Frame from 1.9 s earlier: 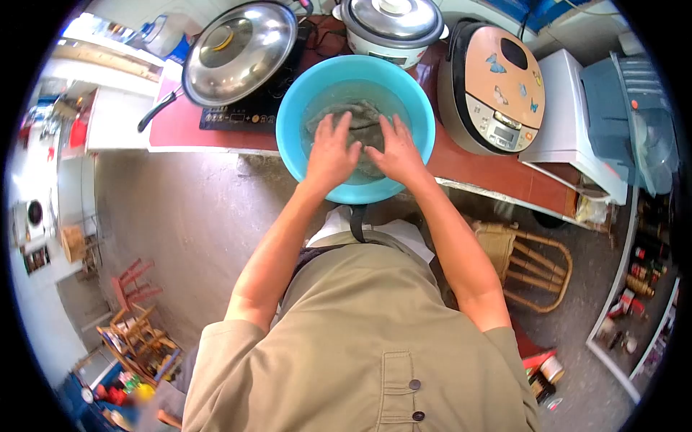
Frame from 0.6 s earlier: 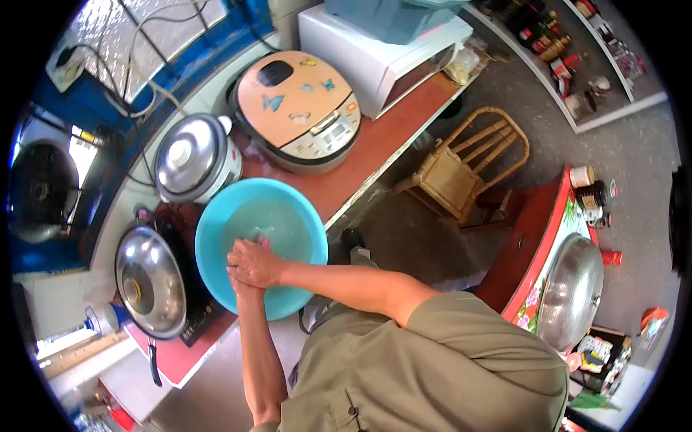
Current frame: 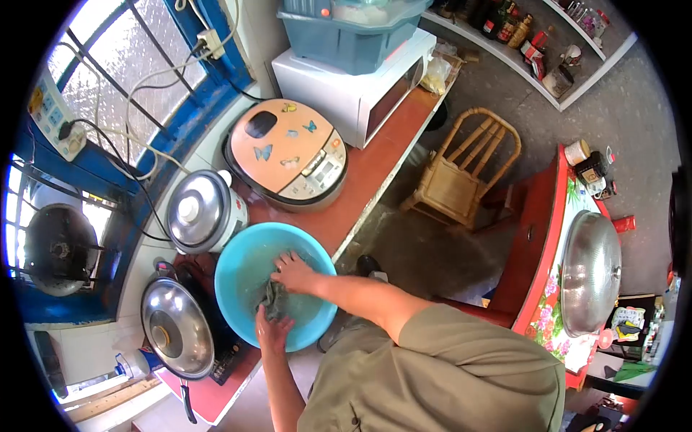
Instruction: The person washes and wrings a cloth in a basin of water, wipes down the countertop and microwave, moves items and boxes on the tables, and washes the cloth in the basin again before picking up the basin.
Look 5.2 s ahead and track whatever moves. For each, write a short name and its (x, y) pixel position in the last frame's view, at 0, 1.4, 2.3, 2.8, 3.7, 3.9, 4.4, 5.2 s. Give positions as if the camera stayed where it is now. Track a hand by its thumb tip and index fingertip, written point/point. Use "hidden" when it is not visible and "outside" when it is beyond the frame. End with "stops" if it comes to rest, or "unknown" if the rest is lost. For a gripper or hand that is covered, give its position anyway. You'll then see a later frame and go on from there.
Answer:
grey-green cloth: (274, 298) (273, 301) (260, 299) (270, 297) (277, 302) (280, 302) (260, 291) (268, 309)
left hand: (261, 305)/(269, 308) (253, 312)/(267, 311) (256, 298)/(264, 289) (258, 307)/(267, 308) (252, 298)/(270, 286) (271, 300)/(281, 287) (290, 294)/(285, 289) (284, 292)/(279, 293)
right hand: (287, 290)/(274, 274) (287, 291)/(276, 281) (258, 300)/(250, 290) (287, 284)/(275, 279) (259, 287)/(253, 286) (261, 297)/(256, 297) (257, 297)/(251, 303) (261, 273)/(252, 277)

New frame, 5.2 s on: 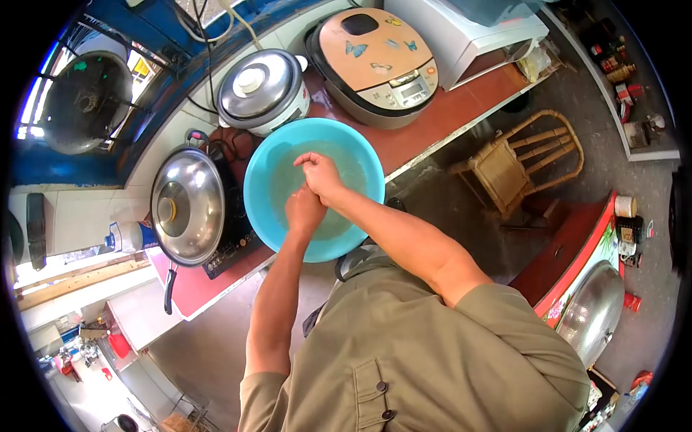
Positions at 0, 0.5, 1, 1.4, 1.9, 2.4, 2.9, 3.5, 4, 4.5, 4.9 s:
grey-green cloth: (304, 204) (305, 219) hidden hidden hidden hidden (371, 185) (558, 201) (601, 207) (603, 177) (595, 143)
left hand: (323, 195)/(317, 194) (304, 220)/(305, 197) (312, 212)/(307, 211) (302, 205)/(296, 202) (310, 214)/(301, 198) (309, 216)/(302, 209) (352, 183)/(353, 171) (543, 198)/(538, 187) (602, 197)/(600, 192) (596, 162)/(592, 162) (588, 127)/(587, 130)
right hand: (306, 166)/(295, 167) (284, 192)/(273, 196) (279, 206)/(271, 212) (274, 194)/(272, 200) (272, 195)/(270, 197) (273, 189)/(268, 192) (383, 143)/(366, 143) (573, 197)/(575, 186) (606, 221)/(604, 219) (615, 171)/(614, 168) (610, 155)/(601, 151)

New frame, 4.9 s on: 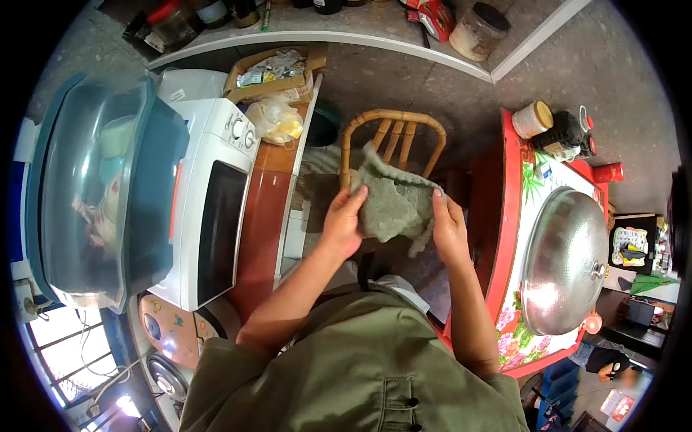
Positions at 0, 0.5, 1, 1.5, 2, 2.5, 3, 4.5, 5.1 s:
grey-green cloth: (394, 203) (438, 179) (443, 171) (459, 206) (421, 164) (486, 243) (506, 241) (436, 224) (455, 295)
clear bag of yellow food: (276, 121) (276, 121) (280, 116) (279, 122) (352, 163) (518, 204) (534, 218) stops
open cardboard box of packets: (275, 71) (275, 71) (275, 71) (275, 71) (275, 71) (275, 71) (275, 71) (351, 115) (520, 268)
left hand: (367, 188)/(372, 185) (442, 207)/(441, 190) (289, 121)/(254, 103) (262, 114)/(263, 107) (313, 113)/(326, 103) (538, 190)/(547, 189) (516, 182)/(513, 156) (329, 133)/(325, 127) (508, 292)/(503, 294)
right hand: (432, 194)/(416, 195) (412, 184)/(399, 182) (459, 153)/(436, 146) (484, 195)/(465, 181) (439, 146)/(413, 138) (508, 235)/(495, 216) (531, 236)/(508, 217) (453, 211)/(430, 204) (503, 313)/(498, 299)

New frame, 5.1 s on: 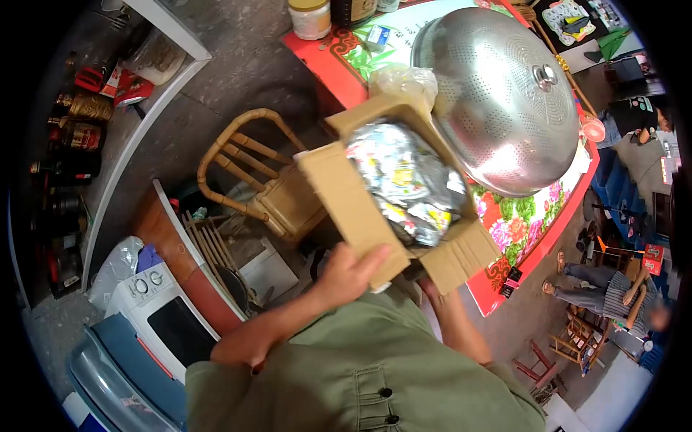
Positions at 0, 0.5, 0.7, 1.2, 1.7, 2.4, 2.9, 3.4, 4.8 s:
grey-green cloth: (377, 254) (438, 280) (402, 256) (289, 249) (318, 242) (407, 256) (417, 251) (366, 232) (309, 233)
open cardboard box of packets: (400, 189) (481, 207) (475, 216) stops
silver foil bag: (116, 271) (116, 271) (116, 271) (118, 266) (110, 260) (265, 132) (408, 53) stops
purple bag: (148, 258) (148, 258) (148, 258) (148, 258) (148, 258) (148, 258) (148, 258) (148, 258) (143, 209)
left hand: (383, 249)/(387, 249) (466, 265)/(464, 257) (384, 233)/(387, 226) (90, 266)/(86, 267) (75, 266)/(74, 268) (195, 68)/(207, 60) outside (306, 166)/(306, 149) (133, 203)/(128, 197)
right hand: (445, 233)/(427, 224) (459, 260)/(440, 249) (430, 235)/(406, 227) (299, 214)/(275, 214) (342, 210)/(311, 207) (407, 225)/(383, 235) (423, 230)/(406, 216) (392, 199)/(358, 206) (328, 199)/(301, 204)

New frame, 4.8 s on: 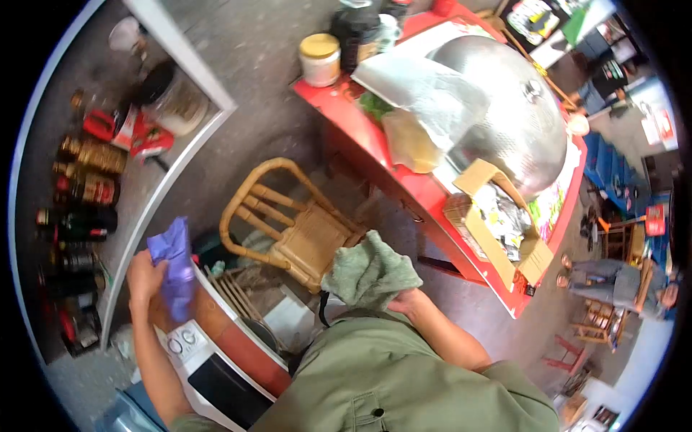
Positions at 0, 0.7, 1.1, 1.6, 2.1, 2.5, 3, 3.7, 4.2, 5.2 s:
grey-green cloth: (370, 272) (430, 267) (401, 266) (366, 283) (322, 309) (325, 276) (373, 213) (474, 316) (409, 393) (500, 415)
purple bag: (175, 267) (503, 201) stops
bamboo chair: (292, 225) (292, 225) (292, 225) (292, 225) (292, 225) (292, 225) (292, 225) (298, 234) (305, 241) (418, 337)
rubber band: (214, 305) (214, 305) (214, 305) (214, 305) (202, 269) hidden hidden hidden hidden hidden
left hand: (164, 262)/(156, 255) (491, 203)/(485, 196) (291, 271)/(287, 267) (209, 302)/(211, 306) (188, 281)/(190, 284) (123, 204)/(122, 208) (124, 229)/(115, 221) (233, 209)/(217, 197) (252, 228)/(249, 222) (428, 361)/(430, 349)
right hand: (383, 239)/(358, 247) (435, 249)/(422, 244) (414, 222)/(382, 242) (392, 249)/(357, 246) (351, 274)/(310, 274) (341, 233)/(302, 250) (389, 187)/(358, 187) (488, 304)/(469, 291) (404, 381)/(401, 374) (494, 413)/(509, 407)

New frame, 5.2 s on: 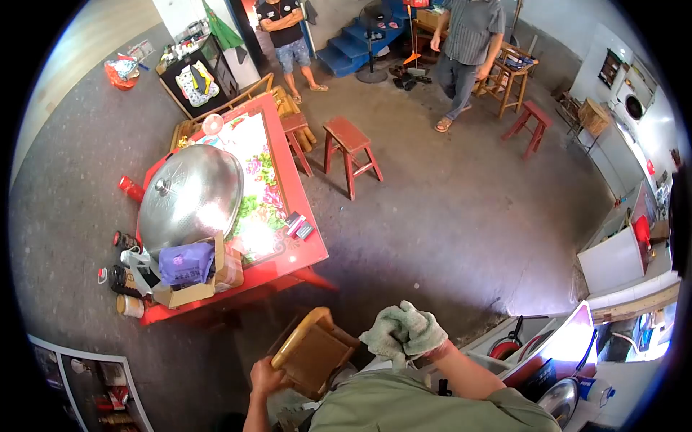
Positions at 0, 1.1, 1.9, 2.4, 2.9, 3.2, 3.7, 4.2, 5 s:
grey-green cloth: (402, 333) (434, 332) (210, 344) (176, 381) (166, 394) (160, 386) (163, 408) (156, 404) (180, 419)
bamboo chair: (308, 354) (364, 262) hidden hidden hidden hidden hidden hidden hidden
left hand: (280, 370)/(275, 362) (339, 288)/(335, 292) (223, 373)/(217, 363) (195, 419)/(196, 419) outside outside outside unknown
right hand: (393, 339)/(386, 321) (445, 309)/(425, 313) (207, 326)/(203, 330) (166, 369)/(171, 381) (153, 384)/(161, 396) (147, 376)/(156, 388) (150, 400)/(158, 409) (145, 399)/(153, 408) (169, 423)/(182, 430)

